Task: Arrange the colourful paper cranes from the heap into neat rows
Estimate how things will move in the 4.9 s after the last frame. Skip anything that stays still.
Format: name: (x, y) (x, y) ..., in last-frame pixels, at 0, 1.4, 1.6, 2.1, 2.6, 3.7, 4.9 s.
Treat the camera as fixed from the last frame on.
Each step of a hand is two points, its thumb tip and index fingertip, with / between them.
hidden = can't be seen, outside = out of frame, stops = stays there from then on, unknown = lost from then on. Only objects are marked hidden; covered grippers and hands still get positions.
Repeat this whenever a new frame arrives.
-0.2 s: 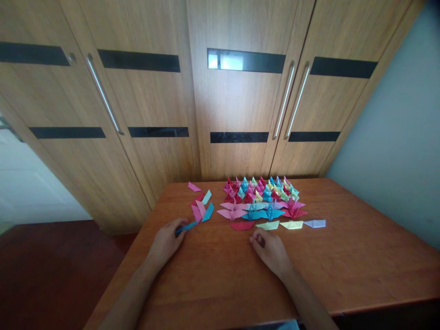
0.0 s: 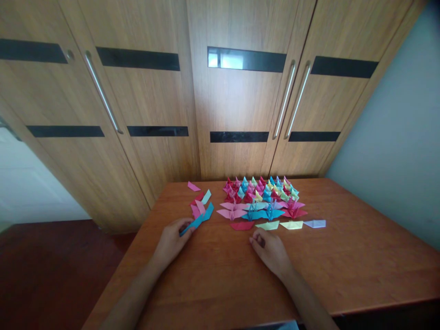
blue paper boat: (193, 225) (256, 233) stops
magenta paper boat: (195, 212) (195, 212) (195, 212) (195, 212) (196, 213) (187, 219) (287, 230)
left hand: (193, 228)/(195, 224) (274, 268)/(267, 244) (278, 269)/(269, 243) (244, 236)/(247, 225) (197, 214)/(193, 205) (190, 220)/(186, 213) (230, 233)/(232, 229)
right hand: (254, 239)/(256, 244) (280, 238)/(277, 239) (279, 238)/(276, 240) (279, 239)/(276, 240) (279, 240)/(276, 240) (278, 240)/(276, 241) (294, 229)/(291, 230)

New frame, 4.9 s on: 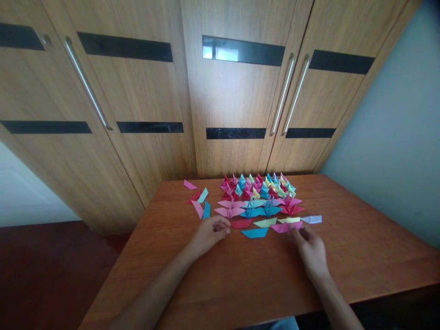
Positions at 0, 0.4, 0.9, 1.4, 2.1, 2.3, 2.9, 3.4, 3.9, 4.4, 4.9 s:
magenta paper boat: (285, 227) (285, 232) (281, 230) (275, 230) (281, 230) stops
red paper boat: (195, 196) (195, 196) (195, 196) (195, 196) (195, 195) (195, 196) (220, 215) (233, 230) (240, 236) (309, 228) (304, 229)
left hand: (229, 232)/(230, 228) (203, 218)/(205, 216) (203, 219)/(206, 217) (199, 210)/(201, 208) (199, 195)/(194, 197) (196, 197)/(193, 198) (223, 219)/(219, 218) (233, 236)/(233, 232) (238, 239)/(236, 237) (225, 228)/(224, 226) (223, 231)/(225, 226)
right hand: (292, 226)/(289, 227) (291, 231)/(296, 231) (286, 228)/(291, 222) (276, 232)/(275, 227) (263, 239)/(259, 241) (263, 239)/(259, 241) (262, 240)/(258, 242) (253, 240)/(250, 240) (246, 234)/(247, 242) (312, 226)/(313, 228) (310, 227)/(317, 233)

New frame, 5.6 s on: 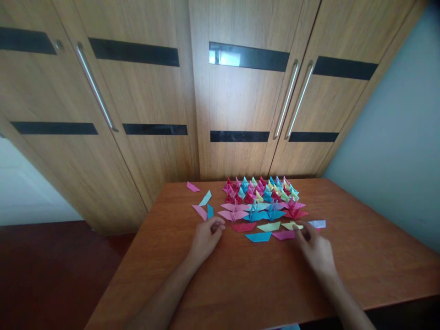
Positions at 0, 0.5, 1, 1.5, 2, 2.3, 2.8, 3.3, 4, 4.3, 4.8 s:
light pink paper boat: (201, 212) (204, 215) (198, 221) (194, 224) (232, 236) (257, 249) (260, 244) (325, 245) (328, 240) stops
left hand: (223, 228)/(225, 226) (200, 219)/(206, 210) (191, 226)/(195, 223) (186, 229)/(189, 229) (231, 242)/(229, 247) (252, 253)/(251, 259) (249, 246)/(249, 250) (215, 230)/(216, 234) (217, 231)/(218, 235) (216, 226)/(217, 227) (213, 212)/(208, 212)
right hand: (295, 229)/(295, 226) (256, 246)/(254, 254) (256, 248)/(253, 255) (257, 248)/(254, 256) (256, 248)/(252, 248) (258, 245)/(259, 251) (268, 238)/(270, 248) (331, 241)/(332, 243) (335, 236)/(340, 238) (310, 236)/(308, 230) (276, 245)/(271, 242)

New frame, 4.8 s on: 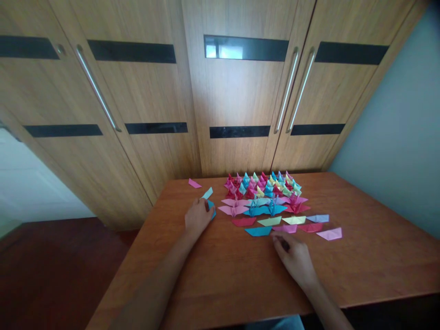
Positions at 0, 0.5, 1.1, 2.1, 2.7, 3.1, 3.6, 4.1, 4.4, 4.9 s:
blue paper boat: (212, 209) (207, 210) (228, 226) (304, 239) stops
pale mint paper boat: (208, 193) (208, 193) (208, 193) (208, 193) (208, 193) (208, 193) (208, 193) (206, 194) (207, 195) (219, 202)
left hand: (213, 207)/(208, 207) (205, 214)/(206, 212) (228, 231)/(228, 227) (217, 233)/(222, 231) (218, 235)/(223, 233) (218, 234)/(223, 232) (213, 221)/(216, 220) (207, 197)/(205, 196) (205, 198)/(204, 197) (215, 208)/(212, 209)
right hand: (275, 238)/(271, 236) (275, 239)/(270, 236) (266, 241)/(262, 238) (313, 238)/(320, 232) (312, 236)/(320, 229) (294, 234)/(294, 226) (254, 245)/(250, 247) (256, 246)/(251, 248) stops

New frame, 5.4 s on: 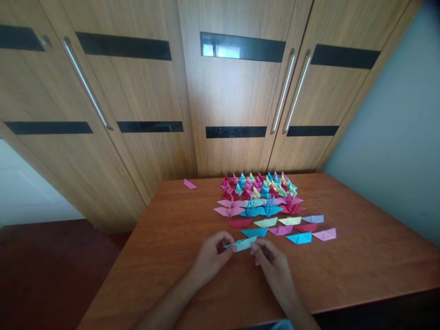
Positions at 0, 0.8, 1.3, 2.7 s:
pale mint paper boat: (243, 244) (277, 248) (275, 244) (274, 240)
left hand: (235, 248)/(235, 249) (231, 246)/(234, 247) (231, 248)/(235, 249) (188, 182)/(184, 184)
right hand: (253, 247)/(251, 252) (285, 243)/(289, 251) (283, 242)/(288, 251) (241, 257)/(244, 265)

